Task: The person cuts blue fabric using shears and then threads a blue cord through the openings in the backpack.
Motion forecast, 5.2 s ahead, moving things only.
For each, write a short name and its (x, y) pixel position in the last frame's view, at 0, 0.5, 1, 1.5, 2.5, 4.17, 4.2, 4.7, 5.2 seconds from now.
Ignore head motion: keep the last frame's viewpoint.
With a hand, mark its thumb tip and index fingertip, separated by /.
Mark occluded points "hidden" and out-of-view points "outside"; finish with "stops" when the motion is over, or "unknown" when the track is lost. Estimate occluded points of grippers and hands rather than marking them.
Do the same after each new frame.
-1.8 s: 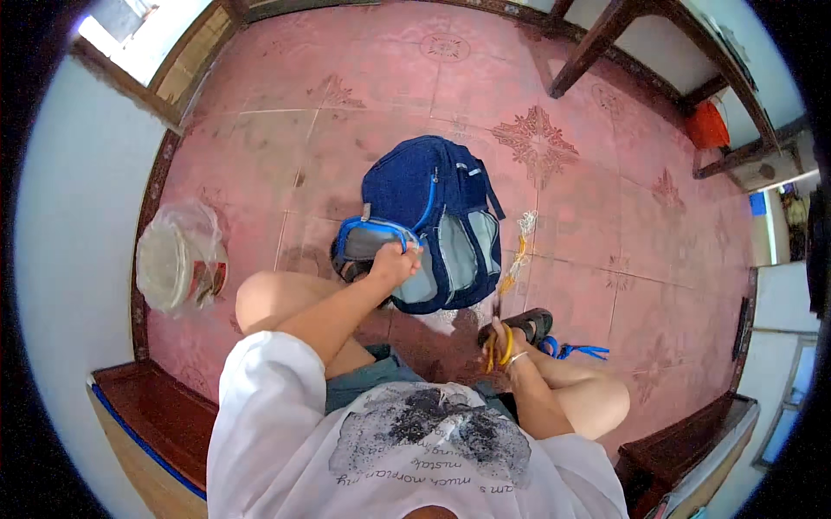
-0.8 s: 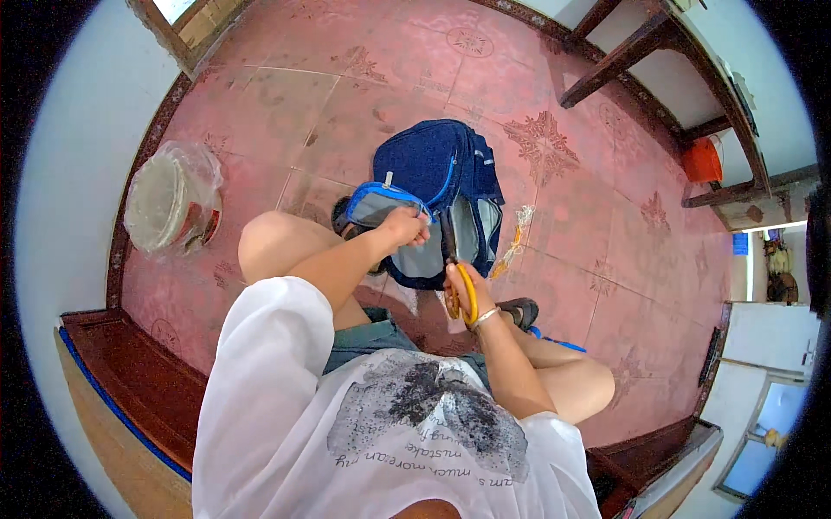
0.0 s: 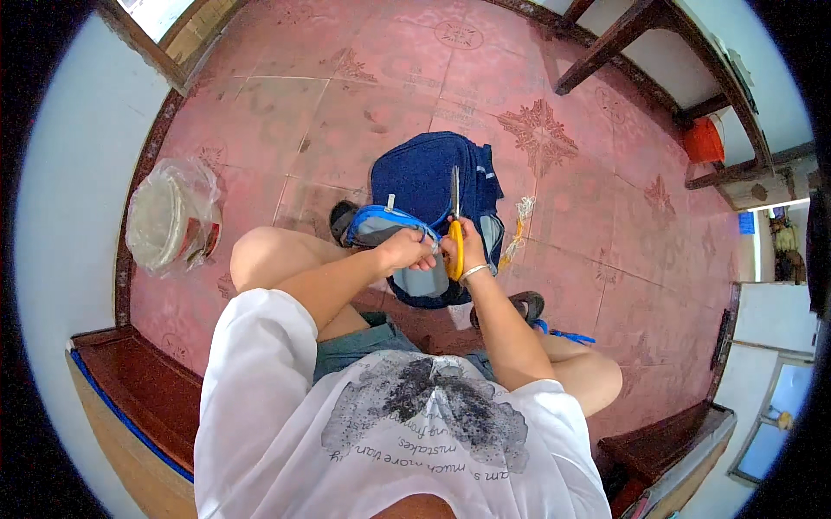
navy blue backpack: (428, 214) (430, 227) (425, 230) (430, 227) (437, 235) stops
yellow-handled shears: (456, 231) (495, 241) (487, 242) (491, 252) (466, 323) (466, 315) (466, 315) (468, 313) (524, 287)
left hand: (434, 248)/(435, 253) (456, 263)/(458, 266) (456, 262)/(453, 268) (458, 276)/(453, 290) (435, 257)/(433, 267) (443, 254)/(445, 258) (443, 254)/(445, 258) (441, 257)/(444, 261) (439, 265)/(440, 270)
right hand: (440, 240)/(448, 220) (476, 253)/(485, 225) (467, 254)/(478, 229) (472, 262)/(485, 239) (477, 312)/(449, 318) (482, 301)/(449, 310) (482, 301)/(449, 309) (485, 298)/(452, 310) (537, 278)/(516, 278)

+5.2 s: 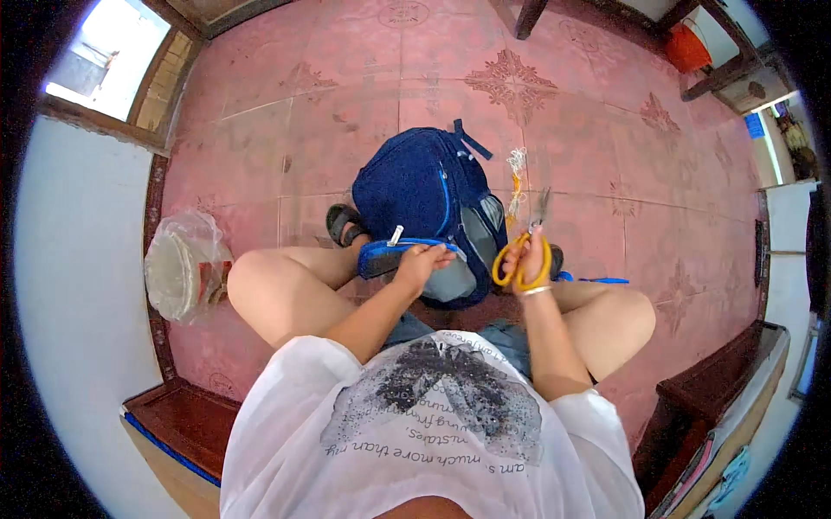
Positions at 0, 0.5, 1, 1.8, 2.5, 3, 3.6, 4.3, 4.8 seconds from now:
yellow-handled shears: (530, 241) (471, 284) (476, 280) (508, 265) (479, 268) (481, 237) (490, 237) (487, 222) (514, 220)
left hand: (437, 241)/(440, 245) (434, 232)/(440, 236) (432, 234)/(440, 232) (484, 216)/(486, 214) (456, 203)/(449, 203) (425, 215)/(427, 206) (424, 199)/(425, 199) (412, 204)/(421, 204) (447, 250)/(449, 237)
right hand: (540, 228)/(519, 234) (485, 264)/(454, 285) (488, 258)/(459, 279) (521, 249)/(503, 255) (465, 266)/(485, 257) (475, 255)/(495, 234) (474, 243)/(491, 226) (486, 232)/(496, 215) (449, 225)/(457, 242)

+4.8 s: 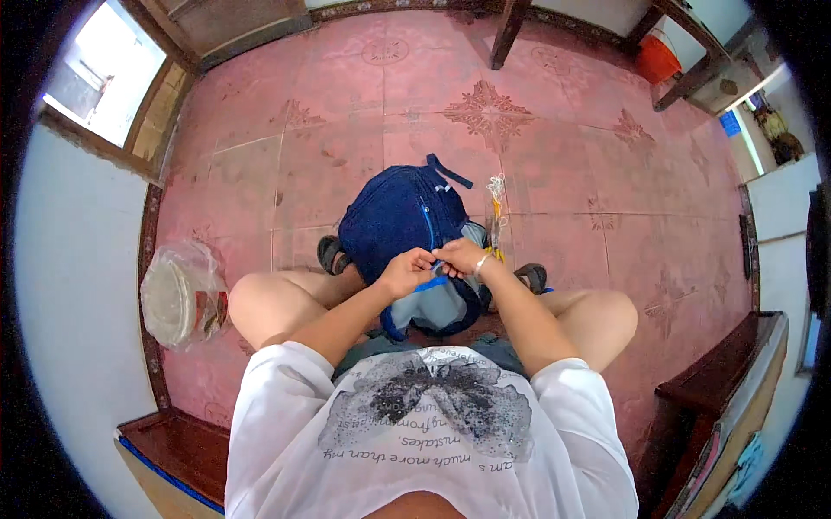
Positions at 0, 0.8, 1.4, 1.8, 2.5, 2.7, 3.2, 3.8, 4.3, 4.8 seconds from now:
navy blue backpack: (410, 240) (399, 243) (398, 238) (399, 248) (411, 237) (420, 232) (413, 180) (411, 148) (408, 224) (400, 233)
yellow-handled shears: (495, 247) (495, 247) (495, 247) (495, 247) (495, 247) (495, 247) (497, 235) (502, 244) (525, 236) (448, 273)
left hand: (431, 274)/(433, 262) (441, 308)/(452, 283) (453, 322)/(440, 303) (455, 332)/(450, 319) (450, 327)/(453, 307) (450, 316)/(447, 302) (390, 209)/(389, 199) (364, 153)/(366, 157) (407, 215)/(404, 217) (391, 224)/(388, 228)
right hand: (432, 250)/(441, 266) (459, 311)/(478, 315) (487, 336)/(505, 344) (485, 337)/(487, 341) (516, 249)/(517, 251) (511, 260)/(515, 261) (484, 265)/(499, 255) (491, 258)/(504, 259) (526, 229)/(511, 234) (445, 268)/(430, 271)

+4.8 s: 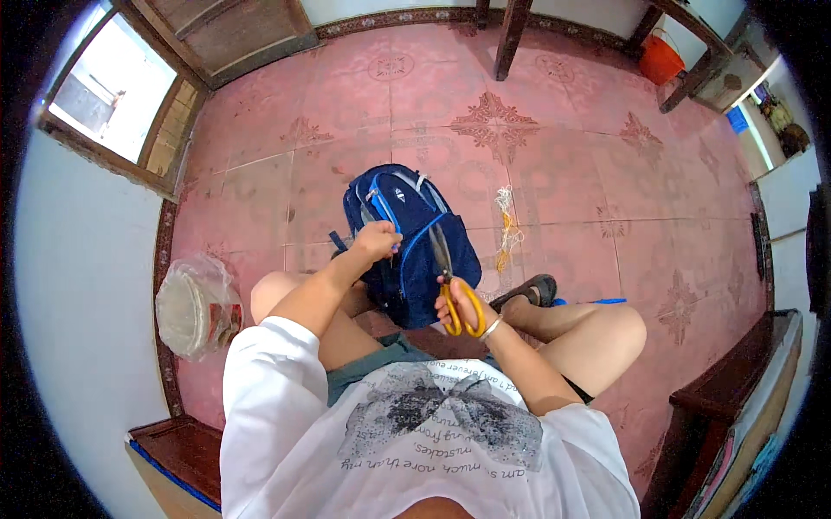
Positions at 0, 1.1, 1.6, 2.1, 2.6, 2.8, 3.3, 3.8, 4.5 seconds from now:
navy blue backpack: (409, 247) (435, 226) (452, 252) stops
yellow-handled shears: (453, 285) (491, 287) (472, 311) (462, 310) (462, 311) (459, 311) (453, 303) (463, 308) (465, 308)
left hand: (400, 238)/(397, 241) (436, 224)/(437, 226) (439, 254)/(438, 257) (445, 260)/(444, 261) (445, 262)/(446, 264) (444, 263)/(446, 266) (437, 260)/(440, 264) (442, 265)/(442, 275) (445, 263)/(451, 270)
right hand: (453, 280)/(439, 283) (516, 283)/(468, 280) (493, 303)/(457, 310) (491, 299)/(452, 311) (492, 298)/(450, 309) (485, 300)/(446, 309) (467, 295)/(445, 306) (476, 299)/(451, 311) (493, 301)/(450, 308)

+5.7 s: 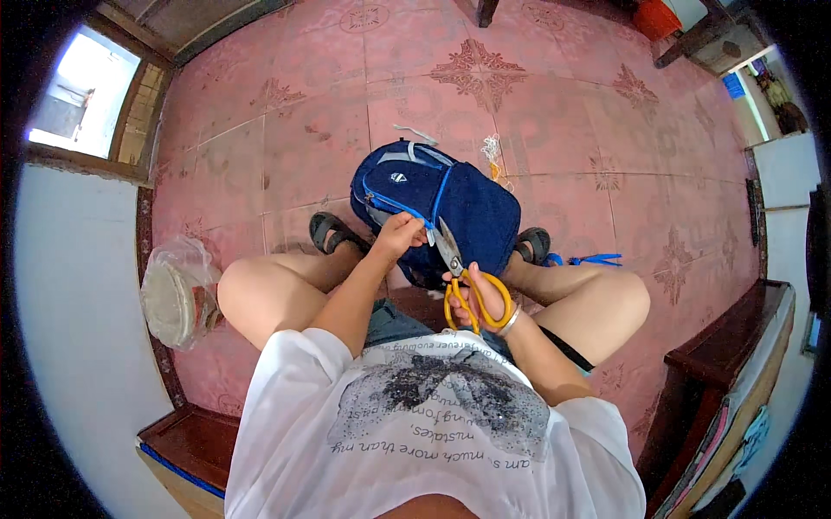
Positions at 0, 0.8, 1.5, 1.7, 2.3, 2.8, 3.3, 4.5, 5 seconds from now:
yellow-handled shears: (465, 278) (462, 278) (466, 272) (475, 237) (469, 213) stops
left hand: (422, 221)/(424, 228) (420, 227)/(420, 232) (427, 236)/(425, 231) (435, 243)/(432, 233) (442, 245)/(444, 237) (443, 230)/(444, 236) (450, 239)/(445, 242) (445, 251)/(444, 258) (448, 233)/(448, 226)
right hand: (476, 262)/(445, 277) (469, 264)/(443, 279) (464, 264)/(444, 275) (452, 254)/(469, 230) (452, 227)/(456, 203) (460, 229)/(462, 206) (457, 230)/(460, 206) (454, 235)/(455, 211) (457, 237)/(458, 207)

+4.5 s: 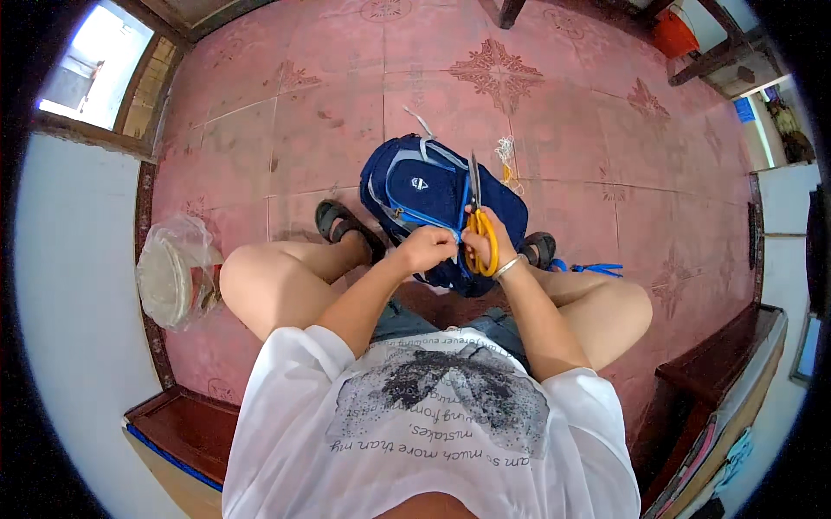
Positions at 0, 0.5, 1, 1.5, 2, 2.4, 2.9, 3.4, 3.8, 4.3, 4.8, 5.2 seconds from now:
navy blue backpack: (443, 210) (446, 212) (445, 218) (453, 174) (431, 211) stops
yellow-handled shears: (479, 218) (484, 216) (522, 220) (523, 244) (473, 283) (473, 281) (467, 274) (467, 275) (469, 274) (454, 276) (484, 267) (468, 276)
left hand: (454, 249)/(452, 256) (459, 232)/(460, 225) (414, 152)/(422, 160) (443, 132)/(448, 140) (434, 211)/(433, 214) stops
right hand: (464, 234)/(466, 210) (468, 237)/(471, 207) (502, 225)/(511, 204) (524, 249)/(506, 229) (478, 278)/(454, 279) (483, 268)/(452, 276) (476, 267)/(449, 271) (475, 266)/(447, 272) (489, 258)/(451, 271) (458, 269)/(439, 271) (501, 258)/(464, 265) (487, 261)/(447, 276)

